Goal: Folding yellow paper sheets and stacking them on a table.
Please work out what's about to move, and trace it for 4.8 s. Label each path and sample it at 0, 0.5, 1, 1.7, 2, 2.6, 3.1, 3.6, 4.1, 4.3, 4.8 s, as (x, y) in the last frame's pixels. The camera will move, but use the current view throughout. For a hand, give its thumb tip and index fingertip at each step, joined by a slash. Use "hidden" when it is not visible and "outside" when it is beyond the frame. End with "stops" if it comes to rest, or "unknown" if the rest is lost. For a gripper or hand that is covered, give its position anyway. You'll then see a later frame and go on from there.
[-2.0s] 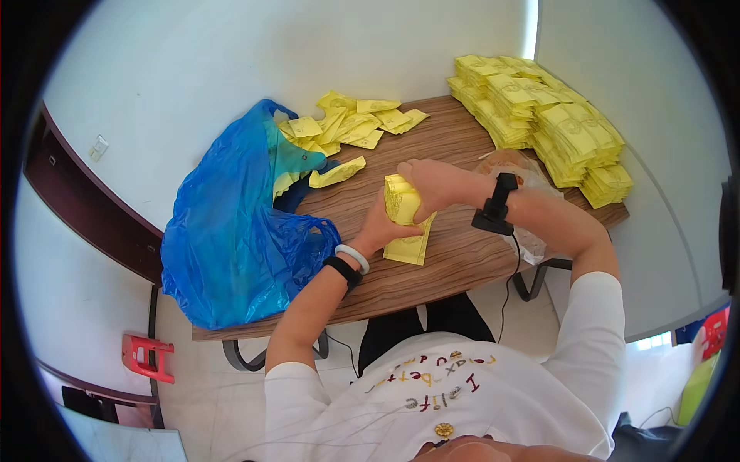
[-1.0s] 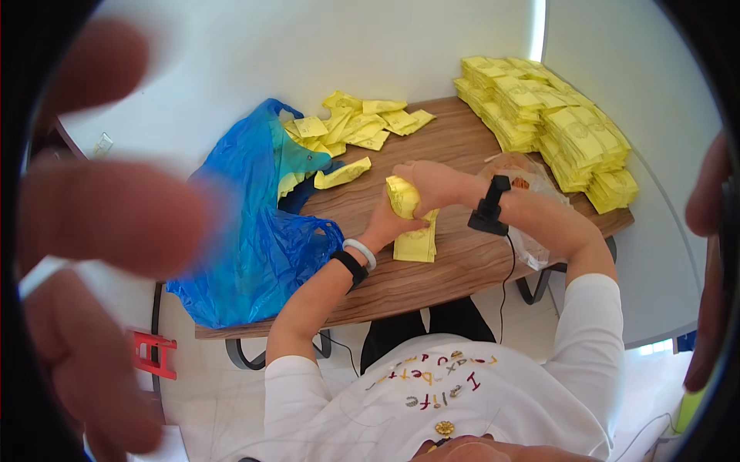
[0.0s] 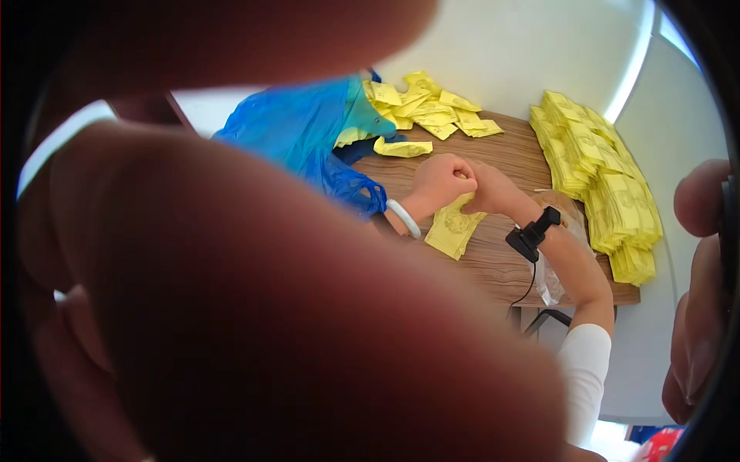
bundle of folded yellow papers: (456, 222) (456, 217) (459, 215) (459, 209) (462, 207) (458, 214) (457, 218) (460, 206) (460, 198) (465, 195) (462, 186)
left hand: (471, 176)/(471, 174) (452, 182)/(447, 186) (440, 176)/(433, 181) (471, 212)/(462, 191) (467, 213)/(456, 185) (448, 158)/(458, 156) (480, 168)/(478, 170) (448, 185)/(455, 186) (461, 212)/(466, 178) (470, 209)/(471, 172) (468, 200)/(471, 179)
right hand: (465, 208)/(454, 168) (466, 214)/(462, 176) (466, 210)/(462, 175) (467, 204)/(466, 171) (469, 205)/(469, 172) (469, 206)/(464, 174) (469, 215)/(458, 180) (467, 199)/(468, 168) (467, 196)/(470, 166) (472, 193)/(472, 160) (486, 145)/(479, 140)

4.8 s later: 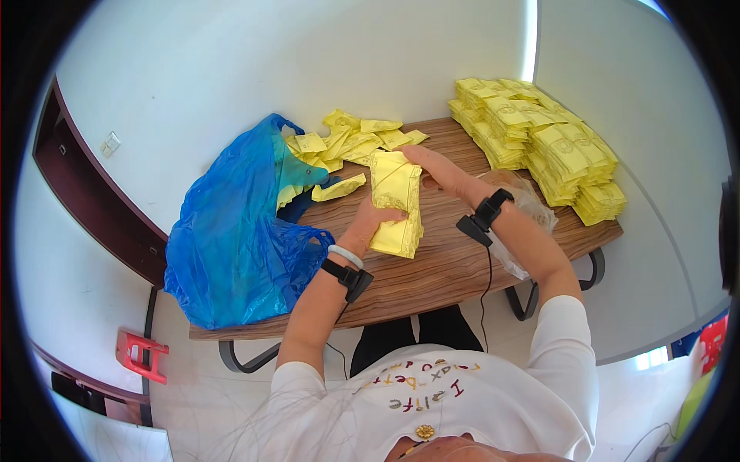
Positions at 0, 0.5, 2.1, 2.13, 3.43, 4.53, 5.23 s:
bundle of folded yellow papers: (395, 202) (397, 215) (408, 214) (407, 213) (417, 216) stops
thin orange rubber band: (393, 171) (400, 184) hidden hidden (418, 209) stops
left hand: (404, 213)/(403, 192) (406, 223)/(406, 205) (419, 234)/(406, 199) (419, 233)/(406, 199) (408, 213)/(401, 203) (413, 233)/(398, 188) (400, 223)/(399, 210)
right hand: (401, 156)/(398, 153) (426, 156)/(412, 141) (434, 179)/(407, 185) (433, 179)/(407, 185) (437, 177)/(410, 183) (447, 178)/(418, 181) (441, 182)/(412, 185)

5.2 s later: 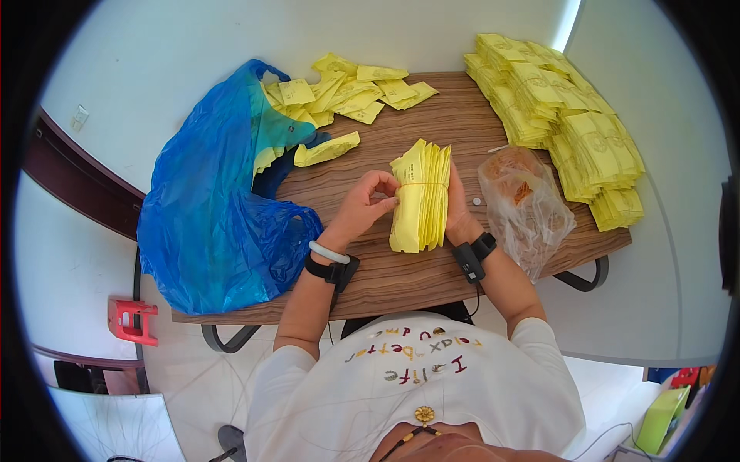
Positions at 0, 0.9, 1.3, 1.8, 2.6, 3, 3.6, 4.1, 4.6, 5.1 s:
bundle of folded yellow papers: (421, 196) (422, 193) (418, 199) (410, 193) (407, 199) (413, 197) (409, 208) (413, 199) (410, 189) (416, 180)
thin orange rubber band: (421, 184) (422, 184) (418, 192) hidden hidden hidden (405, 216) (409, 212) hidden hidden
left hand: (396, 202)/(396, 186) (401, 200)/(398, 187) (397, 188)/(400, 178) (419, 213)/(405, 171) (416, 230)/(409, 171) (388, 190)/(384, 158) (383, 174)/(387, 171) (411, 221)/(389, 166) (404, 225)/(395, 173) (419, 225)/(409, 168)
right hand: (450, 155)/(414, 155) (455, 151)/(420, 152) (445, 154)/(411, 159) (443, 158)/(425, 149) (405, 221)/(417, 141) (415, 201)/(424, 138) (423, 195)/(410, 173) (422, 186)/(418, 152) (412, 194)/(441, 132) (416, 179)/(453, 127)

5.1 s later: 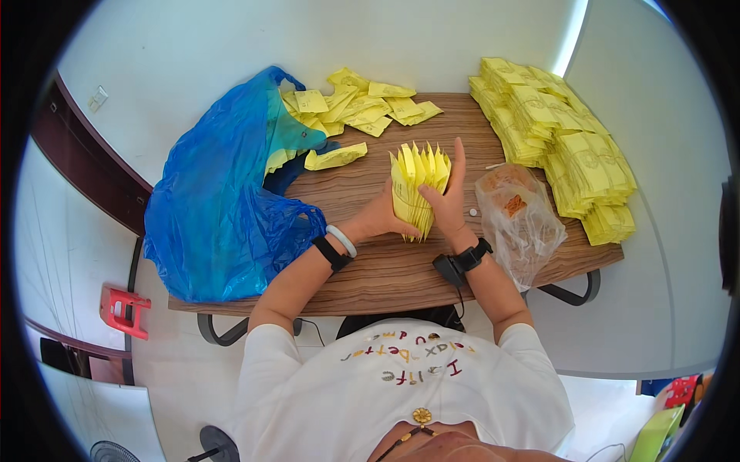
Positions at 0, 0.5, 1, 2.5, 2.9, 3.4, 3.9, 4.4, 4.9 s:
bundle of folded yellow papers: (417, 188) (412, 193) (416, 186) (389, 179) (395, 196) (394, 208) (387, 208) (389, 208) (353, 183)
thin orange rubber band: hidden hidden (410, 193) (389, 178) (396, 188) (392, 200) (388, 201) (390, 201) (351, 169)
left hand: (418, 231)/(411, 178) (412, 231)/(413, 190) (424, 222)/(407, 167) (387, 179)/(388, 168) (370, 176)/(394, 180) (377, 183)/(401, 189) (354, 179)/(401, 188) (357, 180)/(395, 187) (320, 171)/(350, 158)
right hand: (418, 185)/(454, 140) (407, 203)/(439, 145) (418, 180)/(444, 138) (435, 150)/(421, 146) (423, 160)/(423, 138) (402, 179)/(413, 148) (432, 161)/(425, 143) (410, 178)/(409, 152) (406, 199)/(410, 164)

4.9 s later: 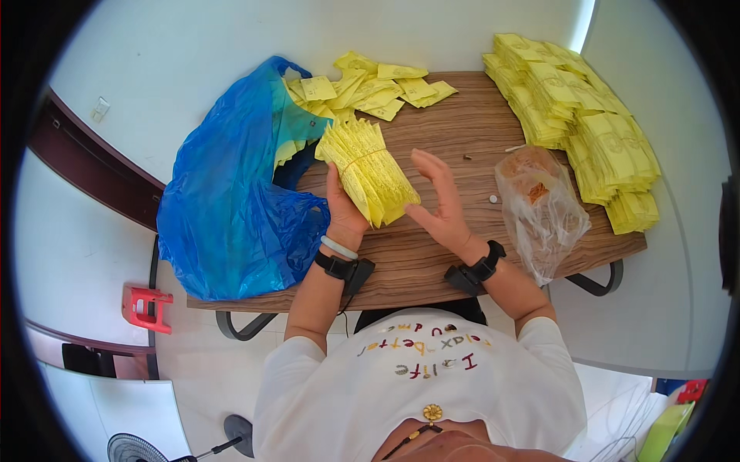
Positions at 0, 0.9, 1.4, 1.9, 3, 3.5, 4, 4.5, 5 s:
bundle of folded yellow papers: (365, 171) (413, 210) (414, 217) (409, 205) (407, 180) (406, 172) (412, 156) (451, 143) (530, 143)
clear plastic bag of rubber bands: (540, 210) (540, 210) (540, 210) (540, 210) (540, 210) (540, 210) (533, 208) (518, 205) (486, 230)
thin orange rubber band: (363, 157) (413, 207) (415, 211) (410, 197) hidden hidden (411, 132) (447, 121) (531, 134)
left hand: (330, 161)/(361, 145) (389, 183)/(417, 188) (395, 185)/(421, 191) (388, 175)/(414, 180) (431, 200)/(403, 157) (423, 169)/(407, 141) (393, 121)/(413, 118) (450, 118)/(451, 112) (541, 125)/(537, 121)
right hand: (421, 188)/(424, 150) (430, 157)/(422, 153) (430, 159)/(422, 160) (436, 154)/(429, 144) (443, 158)/(411, 152) (440, 143)/(418, 136) (561, 185)/(568, 170) (511, 205)/(526, 169) (508, 222)/(514, 191)

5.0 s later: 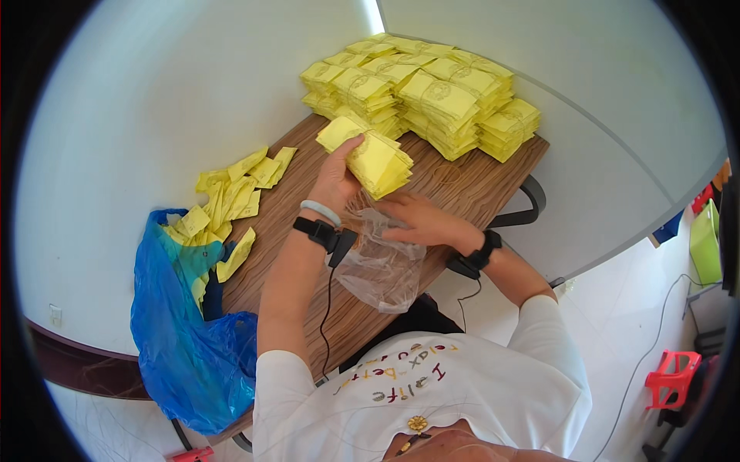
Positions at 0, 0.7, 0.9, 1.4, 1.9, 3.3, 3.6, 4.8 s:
bundle of folded yellow papers: (365, 156) (414, 153) (418, 155) (421, 149) (417, 149) (413, 148) (405, 138) (415, 149)
left hand: (361, 136)/(362, 132) (405, 129)/(403, 133) (410, 135)/(407, 141) (442, 171)/(392, 137) (419, 147)/(402, 144) (399, 143)/(385, 148) (400, 147)/(398, 145) (411, 152)/(408, 148)
right hand: (390, 236)/(380, 205) (452, 208)/(447, 199) (456, 183)/(455, 163) (446, 142)/(443, 111) (454, 137)/(452, 113) (439, 158)/(435, 147) (408, 158)/(413, 128) (416, 139)/(416, 106)

